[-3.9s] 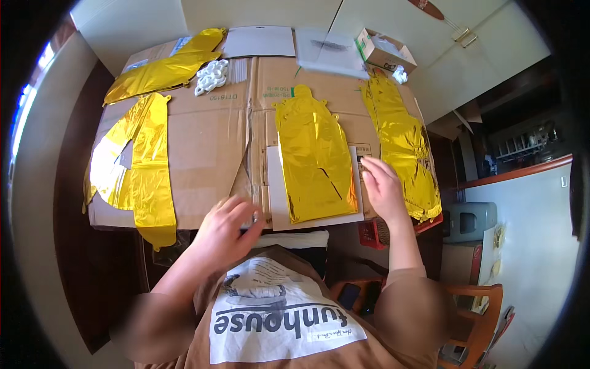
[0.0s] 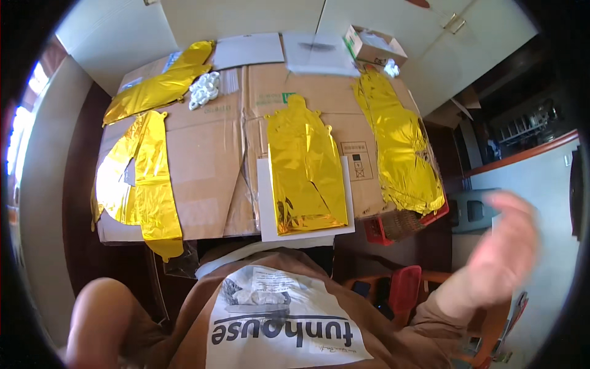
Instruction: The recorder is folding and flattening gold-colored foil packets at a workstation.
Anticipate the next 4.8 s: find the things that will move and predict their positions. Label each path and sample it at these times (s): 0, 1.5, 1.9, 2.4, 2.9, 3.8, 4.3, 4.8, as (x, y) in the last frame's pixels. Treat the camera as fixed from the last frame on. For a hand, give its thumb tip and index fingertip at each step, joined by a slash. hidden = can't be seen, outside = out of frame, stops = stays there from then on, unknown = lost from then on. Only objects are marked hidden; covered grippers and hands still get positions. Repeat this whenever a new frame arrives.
gold foil balloon: (306, 171) (306, 213) (304, 218) (300, 230) (302, 261) (305, 240) (302, 190) (300, 180)
white cardboard backing sheet: (305, 198) (308, 249) (302, 248) (299, 254) (299, 264) (302, 247) (300, 197) (300, 187)
left hand: (91, 302)/(79, 299) (282, 244)/(286, 244) (271, 220)/(257, 182) (266, 230)/(270, 201) (262, 246)/(264, 225) (261, 207)/(262, 211) (267, 166)/(262, 170) (268, 160)/(257, 158)
right hand: (485, 231)/(475, 217) (343, 225)/(340, 223) (342, 221)/(339, 217) (340, 239)/(336, 198) (349, 245)/(346, 231) (350, 201)/(344, 203) (341, 167)/(341, 170) (323, 171)/(327, 151)

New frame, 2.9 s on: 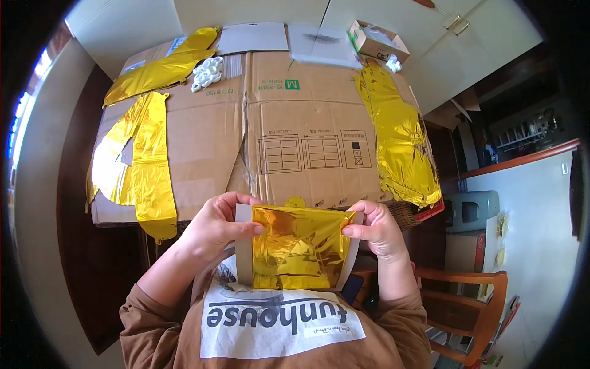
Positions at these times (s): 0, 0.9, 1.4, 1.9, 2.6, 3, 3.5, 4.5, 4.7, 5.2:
gold foil balloon: (300, 244) (303, 224) (300, 175) (299, 165) (299, 162) (300, 160) (303, 162) (298, 164) (297, 166) (303, 163)
white cardboard backing sheet: (297, 246) (300, 230) (298, 182) (299, 172) (300, 169) (299, 166) (299, 168) (296, 171) (296, 173) (302, 169)
left hand: (259, 227)/(261, 206) (260, 188)/(260, 193) (266, 149)/(261, 154) (268, 143)/(256, 142) (265, 140)/(257, 122) (263, 141)/(254, 120) (267, 131)/(271, 131) (266, 134)/(259, 144) (266, 134)/(259, 146) (268, 141)/(258, 125)
right hand: (347, 231)/(344, 216) (349, 186)/(344, 188) (341, 154)/(340, 158) (323, 157)/(328, 137) (314, 128)/(309, 123) (320, 136)/(315, 130) (325, 139)/(320, 135) (331, 141)/(329, 139) (330, 143)/(331, 142) (333, 141)/(335, 142)

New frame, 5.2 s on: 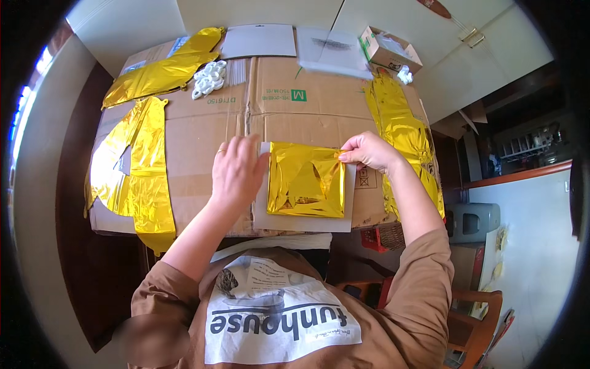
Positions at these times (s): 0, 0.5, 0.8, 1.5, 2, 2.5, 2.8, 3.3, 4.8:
gold foil balloon: (306, 180) (309, 179) (310, 180) (314, 182) (314, 182) (313, 181) (313, 180) (313, 180) (318, 204)
white cardboard backing sheet: (304, 187) (306, 187) (308, 188) (312, 190) (312, 190) (312, 190) (312, 190) (310, 188) (314, 210)
left hand: (270, 157)/(259, 140) (301, 195)/(288, 148) unknown
right hand: (338, 157)/(340, 158) (341, 158)/(342, 157) (348, 153)/(354, 136) (338, 185)/(351, 149) (344, 183)/(354, 164) (345, 217)/(343, 219) (345, 212)/(343, 215) (342, 204)/(344, 206) (351, 227)/(361, 221)

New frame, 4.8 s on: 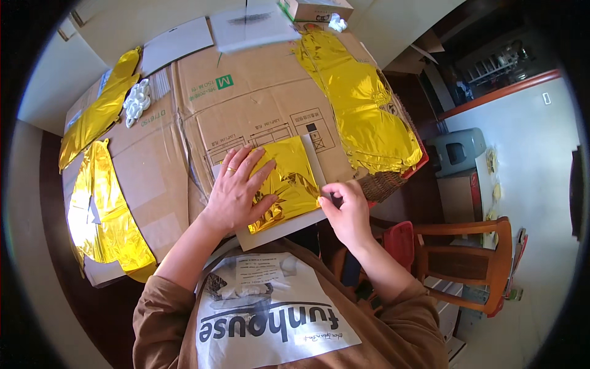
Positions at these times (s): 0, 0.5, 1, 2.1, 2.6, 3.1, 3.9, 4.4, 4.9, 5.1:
gold foil balloon: (279, 184) (281, 185) (282, 185) (276, 207) (249, 191) (253, 201) (252, 202) (250, 205) stops
white cardboard backing sheet: (276, 192) (276, 192) (278, 192) (275, 224) (258, 234) (255, 227) (253, 225) (253, 227) (251, 231) (250, 230)
left hand: (273, 197)/(272, 161) (273, 196)/(272, 161) (274, 195)/(272, 160) (227, 255)/(233, 253) (227, 254)/(229, 230) (236, 250)/(232, 229) (237, 253)/(233, 227) (244, 262)/(239, 233) stops
right hand: (322, 196)/(331, 187) (315, 204)/(330, 200) (320, 202)/(331, 199) (333, 228)/(341, 206) (328, 232)/(339, 210) (319, 228)/(325, 216) (315, 220)/(313, 222) (316, 219)/(312, 220) (314, 221)/(311, 214) (316, 220)/(313, 209)

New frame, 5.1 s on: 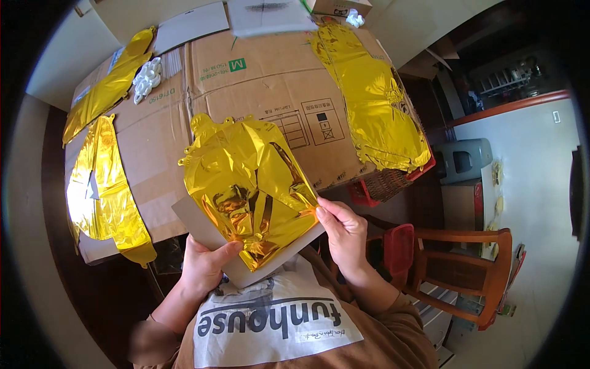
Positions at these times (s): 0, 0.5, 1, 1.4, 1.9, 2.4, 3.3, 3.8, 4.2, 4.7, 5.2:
gold foil balloon: (250, 190) (251, 190) (263, 153) (258, 149) (258, 153) (252, 150) (250, 161) (261, 163) (260, 186) (252, 199) (256, 205)
white cardboard backing sheet: (250, 215) (248, 215) (265, 185) (258, 181) (258, 188) (255, 187) (253, 191) (266, 197) (266, 224) (263, 233) (262, 235)
left hand: (240, 244)/(237, 221) (237, 240)/(234, 216) (207, 186)/(183, 153) (287, 222)/(300, 204) (238, 223)/(231, 216) (292, 217)/(284, 160) (280, 169)/(289, 138) (209, 175)/(201, 169) (228, 238)/(231, 224) (240, 239)/(243, 224) (235, 239)/(240, 225)
right hand: (319, 210)/(316, 199) (317, 208)/(321, 198) (317, 191)/(324, 186) (312, 190)/(319, 185) (310, 191)/(313, 186) (312, 191)/(313, 186) (310, 193)/(310, 187) (320, 202)/(324, 193) (326, 222)/(330, 210) (314, 233)/(311, 217) (321, 225)/(313, 211)

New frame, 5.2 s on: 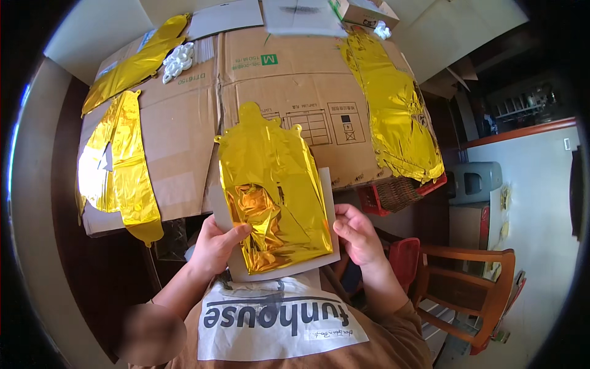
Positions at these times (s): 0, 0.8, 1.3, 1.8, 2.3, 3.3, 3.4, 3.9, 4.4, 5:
gold foil balloon: (273, 196) (280, 205) (282, 237) (282, 245) (286, 247) (287, 151) stops
white cardboard backing sheet: (276, 226) (280, 237) (280, 245) (279, 248) (282, 249) (285, 163) (286, 160) stops
left hand: (248, 226)/(254, 213) (241, 225)/(240, 180) (242, 233)/(242, 202) (238, 238)/(234, 215) (235, 226)/(235, 218) (249, 130)/(233, 107) (248, 130)/(232, 108) (280, 161)/(263, 116) (279, 161)/(262, 115) (278, 165)/(257, 114)
right hand: (335, 223)/(327, 209) (322, 215)/(329, 173) (329, 228)/(329, 207) (329, 225)/(330, 215) (339, 223)/(340, 212) (316, 127)/(323, 129) (316, 125)/(322, 127) (317, 125)/(323, 129) (300, 149)/(308, 108) (301, 152)/(311, 108)

